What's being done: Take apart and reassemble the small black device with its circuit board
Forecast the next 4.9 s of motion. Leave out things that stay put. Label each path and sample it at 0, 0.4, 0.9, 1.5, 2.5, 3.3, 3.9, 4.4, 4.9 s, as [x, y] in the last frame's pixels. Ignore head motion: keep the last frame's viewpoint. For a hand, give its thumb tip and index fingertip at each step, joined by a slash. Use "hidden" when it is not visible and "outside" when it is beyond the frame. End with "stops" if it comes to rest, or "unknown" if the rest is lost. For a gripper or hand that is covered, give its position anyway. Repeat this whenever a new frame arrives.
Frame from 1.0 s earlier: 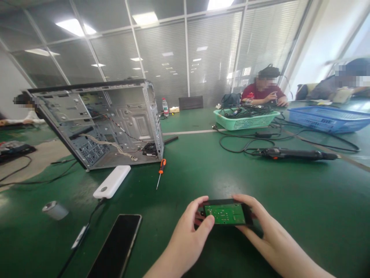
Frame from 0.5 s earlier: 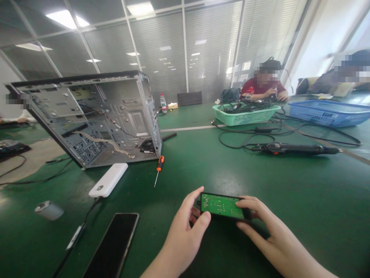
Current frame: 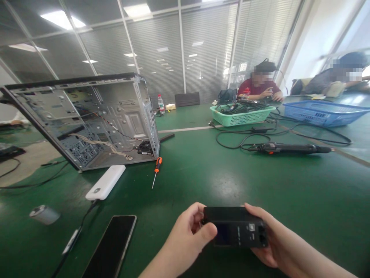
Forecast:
small black device casing: [234, 228] [229, 231] [219, 216] [200, 216] [203, 213] [217, 213] [217, 212] [222, 213] [219, 208]
green circuit board: [219, 208] [219, 210] [219, 213] [211, 211] [222, 205] hidden hidden hidden hidden
left hand: [218, 223]/[213, 221] [200, 203]/[208, 228] [210, 232]/[209, 202] [209, 225]/[205, 206] [206, 223]/[206, 207] [209, 227]/[206, 206] [208, 227]/[204, 203] [210, 227]/[207, 203] [202, 217]/[205, 190]
right hand: [237, 203]/[244, 231] [233, 215]/[236, 244] [238, 221]/[228, 205] [213, 216]/[205, 201] [216, 182]/[209, 192] unknown

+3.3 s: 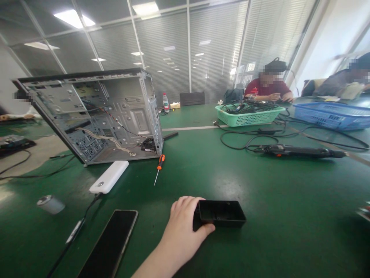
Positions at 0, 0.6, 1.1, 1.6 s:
left hand: [211, 227]/[208, 205] [210, 227]/[207, 203] [212, 227]/[210, 202] [204, 216]/[208, 189]

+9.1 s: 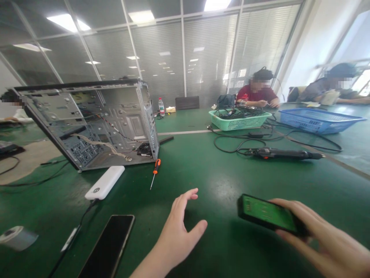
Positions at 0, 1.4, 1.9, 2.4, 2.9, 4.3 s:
small black device casing: hidden [217, 215] [213, 217] [216, 214] [213, 215] [208, 217]
green circuit board: hidden [215, 203] hidden hidden hidden [209, 213]
left hand: [200, 221]/[196, 191] [208, 229]/[202, 198] [201, 212]/[200, 213] [192, 200]/[196, 224] [191, 204]/[200, 214] [202, 232]/[199, 209]

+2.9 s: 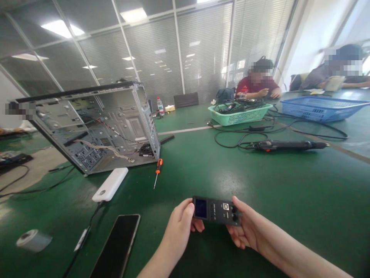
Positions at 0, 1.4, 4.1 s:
small black device casing: [216, 211] [212, 213] [212, 204]
left hand: [194, 202]/[204, 210] [207, 228]/[202, 205] [202, 217]/[201, 198]
right hand: [227, 195]/[227, 223] [230, 217]/[216, 199] [288, 210]/[286, 182]

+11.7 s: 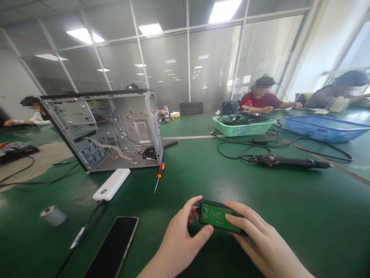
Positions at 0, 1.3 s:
left hand: [208, 227]/[202, 199] [194, 203]/[203, 209]
right hand: [241, 227]/[226, 221] [229, 214]/[224, 232]

